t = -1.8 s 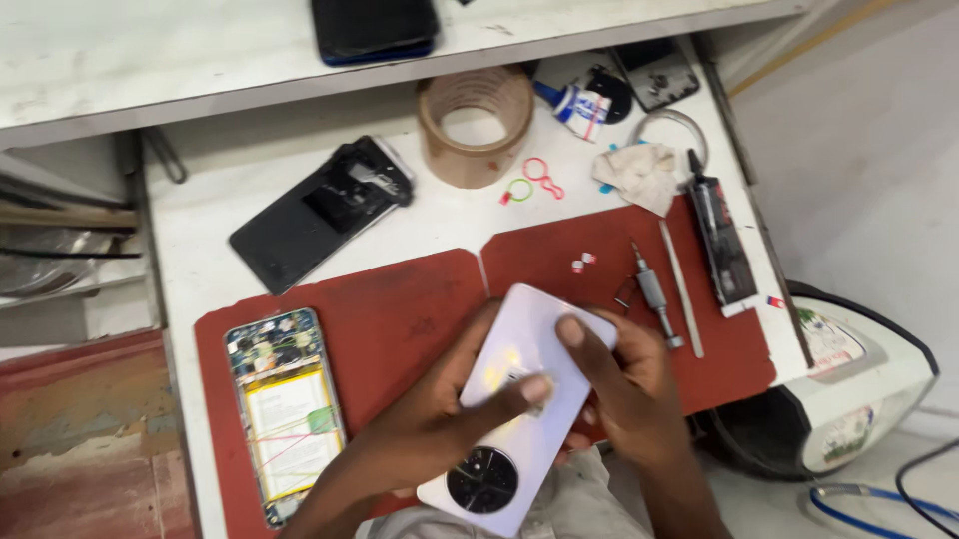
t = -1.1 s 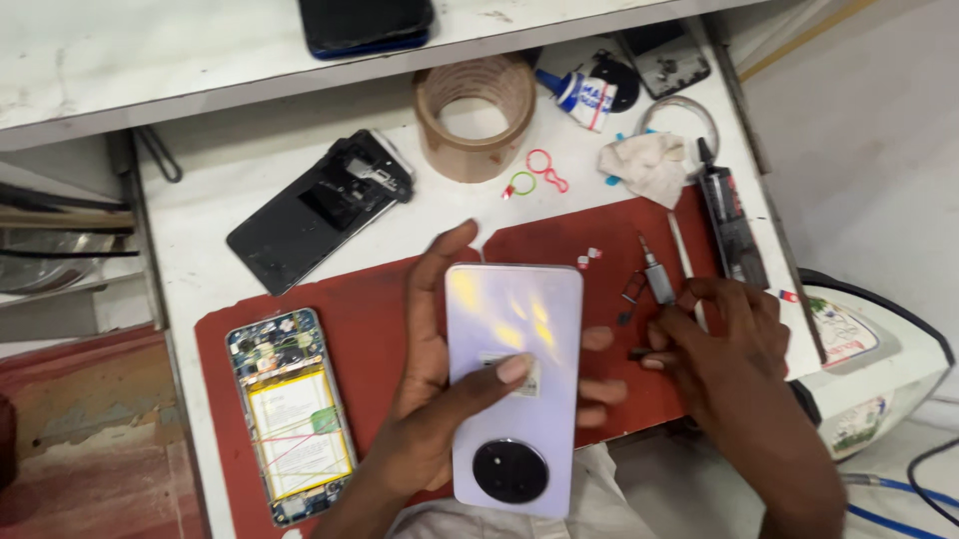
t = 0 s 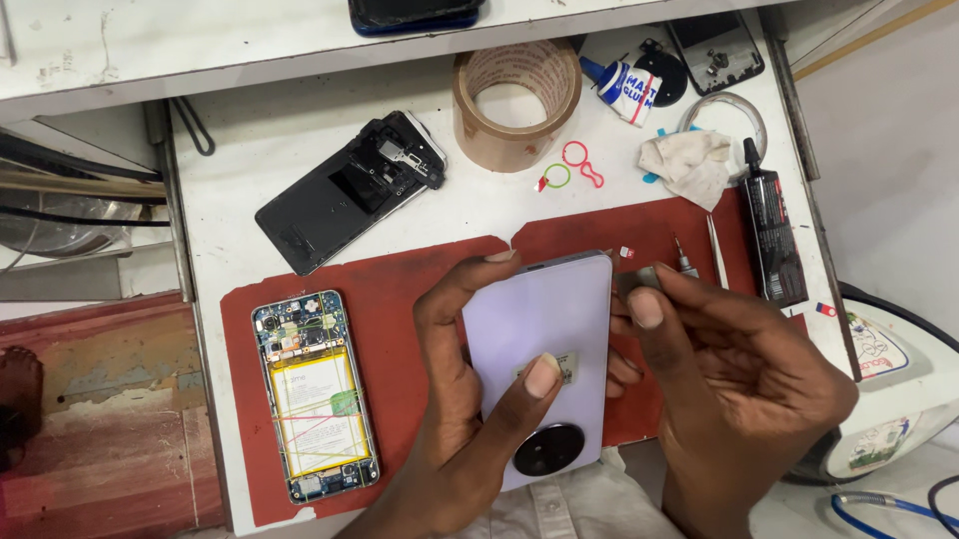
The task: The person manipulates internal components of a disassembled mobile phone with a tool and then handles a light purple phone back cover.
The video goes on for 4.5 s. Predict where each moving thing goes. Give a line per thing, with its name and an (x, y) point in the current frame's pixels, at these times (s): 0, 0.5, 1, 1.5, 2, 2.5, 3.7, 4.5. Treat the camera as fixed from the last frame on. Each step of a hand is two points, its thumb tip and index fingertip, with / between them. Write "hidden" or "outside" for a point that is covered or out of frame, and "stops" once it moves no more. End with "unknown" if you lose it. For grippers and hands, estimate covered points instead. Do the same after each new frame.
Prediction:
light purple phone: (539, 368) (547, 368) (555, 345) (557, 351) (567, 347) (579, 347) (592, 334) (566, 311)
small thin metal pry blade: (637, 280) (636, 279) (637, 286) (651, 279) (671, 289) (689, 319) (675, 319) (666, 324)
left hand: (555, 366)/(515, 258) (563, 374)/(518, 270) (581, 378)/(535, 318) (597, 370)/(536, 295) (612, 380)/(549, 281) (608, 385)/(575, 316) (578, 354)/(594, 334) (602, 355)/(607, 309)
right hand: (649, 294)/(674, 275) (649, 296)/(671, 282) (637, 307)/(663, 303) (658, 300)/(673, 285) (685, 304)/(693, 293) (699, 326)/(710, 315) (683, 328)/(689, 315) (671, 320)/(685, 313)

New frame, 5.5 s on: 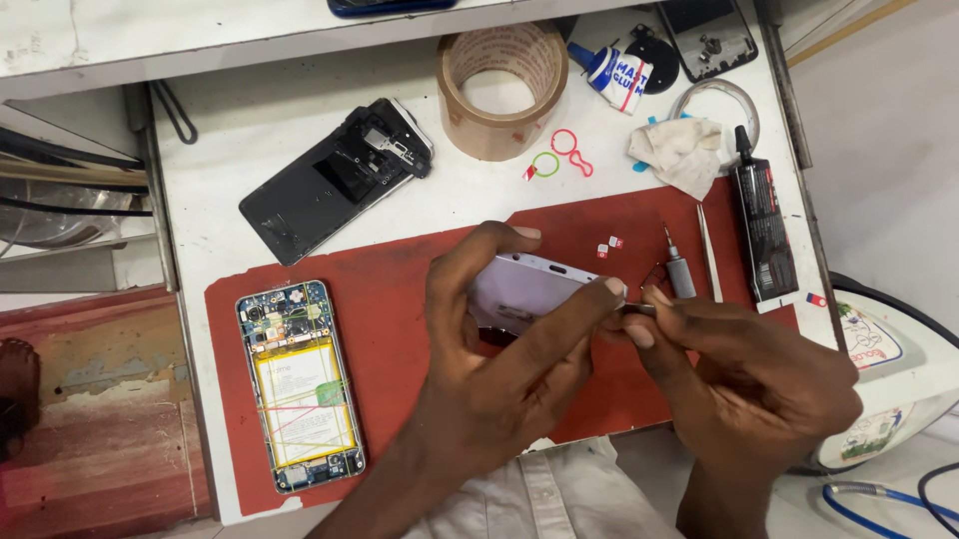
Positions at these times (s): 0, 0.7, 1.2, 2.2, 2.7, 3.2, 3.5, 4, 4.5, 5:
light purple phone: (536, 299) (534, 305) (530, 299) (536, 301) (533, 299) (543, 295) (544, 300) (536, 307) (503, 324) (486, 325)
small thin metal pry blade: (637, 308) (634, 312) (629, 299) (624, 306) (621, 303) (621, 306) (622, 312) (621, 325) (574, 354) (544, 358)
left hand: (575, 330)/(607, 291) (587, 332)/(600, 288) (588, 321)/(594, 279) (579, 324)/(578, 256) (583, 325)/(580, 261) (577, 329)/(587, 258) (582, 333)/(593, 263) (584, 376)/(579, 278) (545, 352)/(525, 276) (532, 348)/(499, 265)
right hand: (640, 301)/(674, 290) (650, 330)/(662, 306) (639, 312)/(666, 300) (637, 328)/(653, 301) (625, 325)/(648, 299) (636, 333)/(642, 312) (640, 336)/(637, 323) (620, 339)/(644, 305) (582, 346)/(593, 336) (547, 366)/(572, 340)

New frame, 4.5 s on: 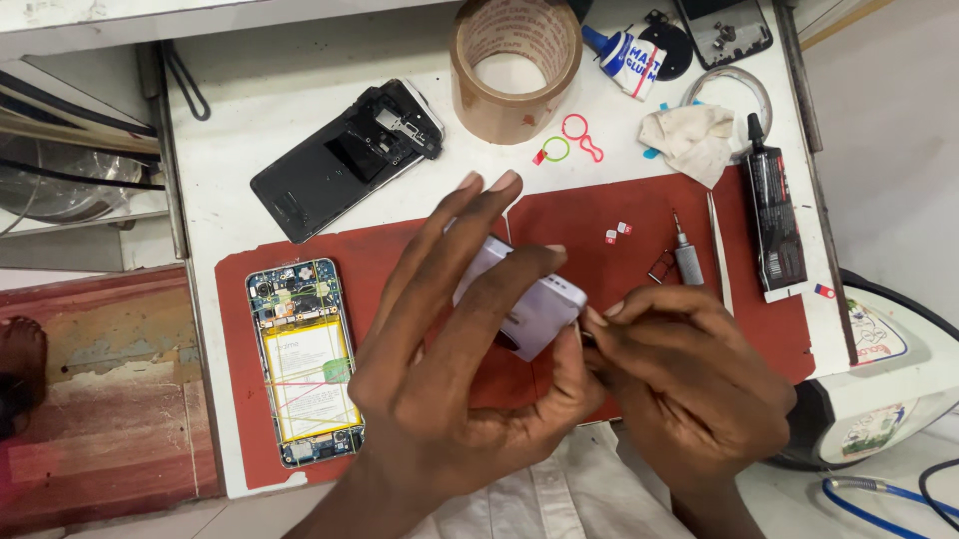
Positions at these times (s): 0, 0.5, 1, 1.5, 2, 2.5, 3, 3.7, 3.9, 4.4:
light purple phone: (520, 299) (503, 300) (483, 295) (512, 291) (530, 283) (526, 276) (523, 287) (536, 286) (527, 287) (514, 280)
small thin metal pry blade: (587, 335) (558, 338) (567, 330) (576, 321) (588, 310) (592, 316) (594, 320) (596, 326) (596, 328) hidden
left hand: (562, 329)/(546, 250) (549, 324)/(519, 238) (535, 327)/(507, 256) (557, 308)/(542, 231) (571, 314)/(566, 249) (559, 292)/(551, 220) (557, 293)/(553, 215) (569, 296)/(564, 215) (562, 293)/(551, 211) (551, 291)/(542, 207)
right hand: (596, 328)/(608, 317) (560, 347)/(587, 321) (585, 326)/(593, 295) (607, 312)/(596, 278) (799, 300)/(837, 291) (822, 375)/(804, 348) (811, 398)/(819, 352) (786, 354)/(856, 334) (821, 372)/(877, 355) (948, 363)/outside

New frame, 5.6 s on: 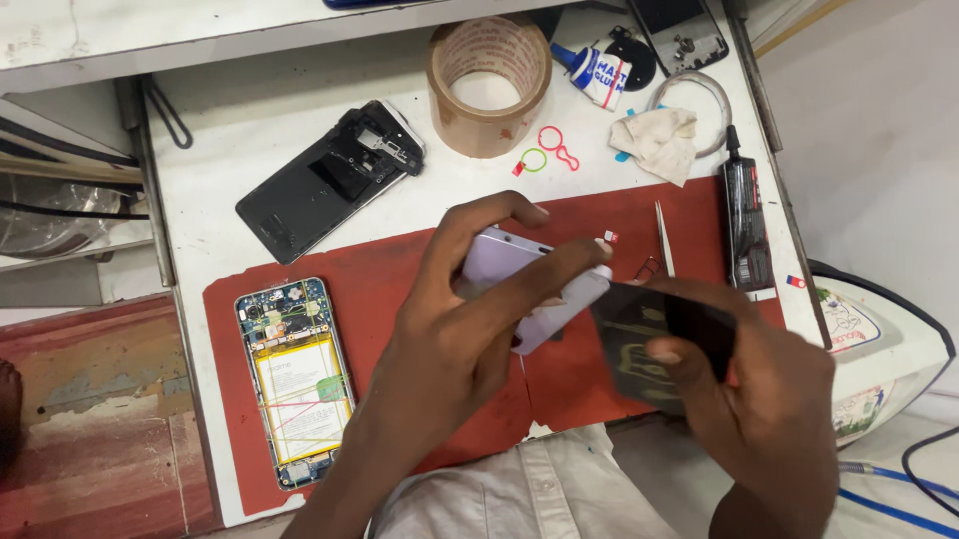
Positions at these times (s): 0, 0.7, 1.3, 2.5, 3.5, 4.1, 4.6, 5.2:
light purple phone: (532, 287) (531, 288) (526, 306) (447, 293) (433, 309) (465, 305) (471, 302) (490, 309)
black plastic sheet with gold HD+ print: (656, 344) (634, 371) (635, 377) (602, 356) (596, 374) (607, 406) (615, 418) (608, 417)
left hand: (537, 303)/(589, 252) (518, 305)/(579, 247) (557, 310)/(548, 284) (366, 248)/(461, 236) (315, 251)/(448, 222) (384, 254)/(516, 265) (384, 250)/(511, 246) (405, 255)/(526, 253)
right hand: (644, 331)/(668, 300) (590, 339)/(610, 316) (588, 344)/(592, 319) (559, 327)/(543, 309) (546, 339)/(535, 323) (554, 361)/(552, 343) (560, 363)/(558, 349) (565, 350)/(564, 341)

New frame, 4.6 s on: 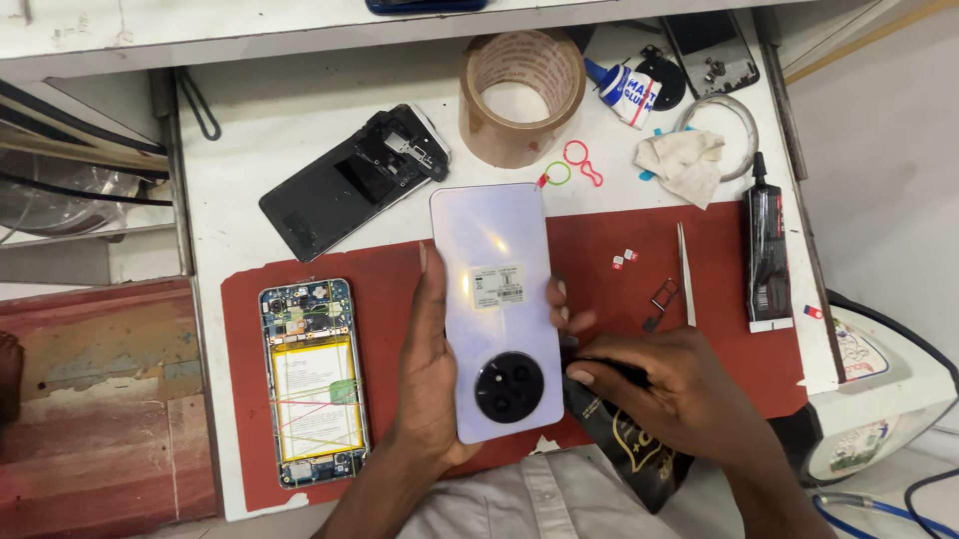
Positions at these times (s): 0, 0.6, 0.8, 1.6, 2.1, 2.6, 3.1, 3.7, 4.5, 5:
light purple phone: (496, 311) (514, 319) (507, 313) (504, 299) (468, 264) (478, 270) (498, 281) (499, 281) (455, 267) (438, 273)
black plastic sheet with gold HD+ print: (629, 434) (622, 433) (627, 443) (632, 437) (648, 445) (646, 429) (649, 418) (629, 420) (601, 420) (588, 419)
left hand: (414, 255)/(539, 258) (433, 261)/(551, 265) (422, 256)/(548, 265) (407, 254)/(511, 239) (365, 243)/(497, 206) (376, 243)/(508, 212) (391, 246)/(552, 238) (410, 250)/(544, 240) (355, 266)/(483, 222) (342, 304)/(450, 228)
right hand: (577, 376)/(575, 362) (582, 364)/(581, 355) (583, 372)/(583, 362) (587, 365)/(588, 356) (627, 371)/(625, 383) (634, 344)/(626, 355) (627, 334)/(623, 350) (591, 327)/(601, 352) (591, 319)/(593, 359) (581, 350)/(569, 347)

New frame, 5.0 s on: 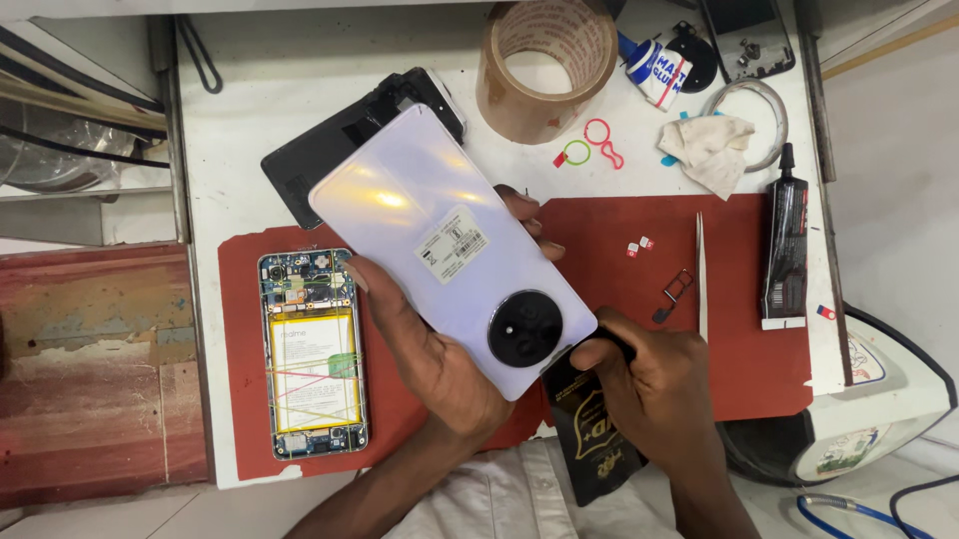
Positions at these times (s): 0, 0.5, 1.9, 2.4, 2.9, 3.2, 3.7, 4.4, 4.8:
light purple phone: (453, 252) (428, 248) (535, 264) (575, 297) (562, 303) (559, 303) (557, 312) (545, 308) (554, 297)
black plastic sheet with gold HD+ print: (593, 412) (579, 423) (685, 391) (779, 405) (757, 408) (755, 400) (742, 395) (599, 289) (599, 289)
left hand: (348, 279)/(468, 203) (329, 304)/(420, 189) (486, 360)/(463, 258) (635, 394)/(639, 259) (625, 373)/(644, 267) (628, 365)/(628, 276) (617, 350)/(578, 316) (597, 334)/(518, 320) (568, 387)/(537, 305)
right hand: (591, 341)/(578, 337) (567, 331)/(555, 341) (654, 311)/(647, 287) (706, 334)/(706, 288) (700, 343)/(686, 291) (707, 335)/(688, 288) (734, 316)/(713, 287) (618, 355)/(658, 277) (602, 325)/(644, 273)

